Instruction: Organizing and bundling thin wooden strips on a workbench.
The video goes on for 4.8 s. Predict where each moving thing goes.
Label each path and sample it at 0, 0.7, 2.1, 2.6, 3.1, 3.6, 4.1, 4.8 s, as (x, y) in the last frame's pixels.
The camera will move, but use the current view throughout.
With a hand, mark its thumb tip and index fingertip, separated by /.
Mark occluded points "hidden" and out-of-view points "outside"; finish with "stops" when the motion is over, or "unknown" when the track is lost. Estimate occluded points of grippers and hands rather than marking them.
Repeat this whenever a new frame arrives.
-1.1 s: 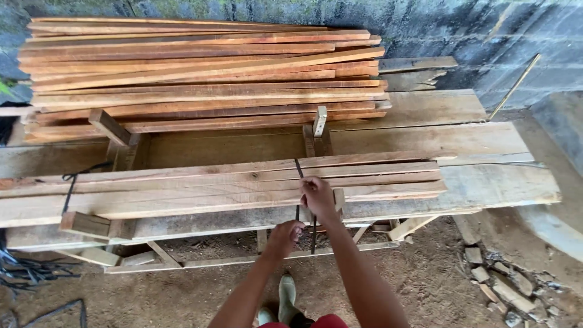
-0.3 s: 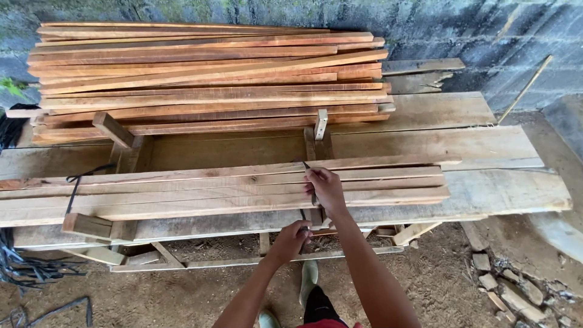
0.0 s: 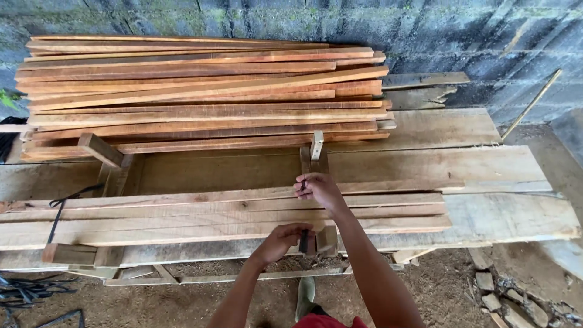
black rubber tie strap: (304, 219) (295, 189) (296, 197) (295, 200) (297, 195) (297, 190) (295, 200) (296, 200)
left hand: (297, 238)/(312, 225) (295, 178)/(295, 187) (295, 193)/(299, 199) (287, 177)/(299, 187) (276, 180)/(281, 187) (280, 165)/(288, 168) (284, 179)/(286, 190) (290, 194)/(293, 202)
right hand: (306, 184)/(299, 181) (300, 174)/(302, 178) (300, 168)/(301, 168) (308, 188)/(296, 179) (320, 186)/(308, 181) (296, 157)/(297, 160) (301, 153)/(301, 159) (281, 164)/(285, 174)

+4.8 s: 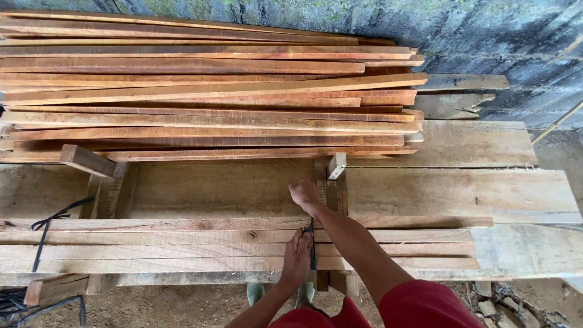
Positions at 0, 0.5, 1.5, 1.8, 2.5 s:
left hand: (307, 235)/(310, 244) (300, 234)/(307, 242) (304, 208)/(309, 217) (302, 206)/(305, 222) (308, 231)/(309, 246)
right hand: (294, 186)/(298, 199) (295, 183)/(300, 195) (315, 179)/(321, 189) (308, 181)/(316, 186) (295, 196)/(301, 208)

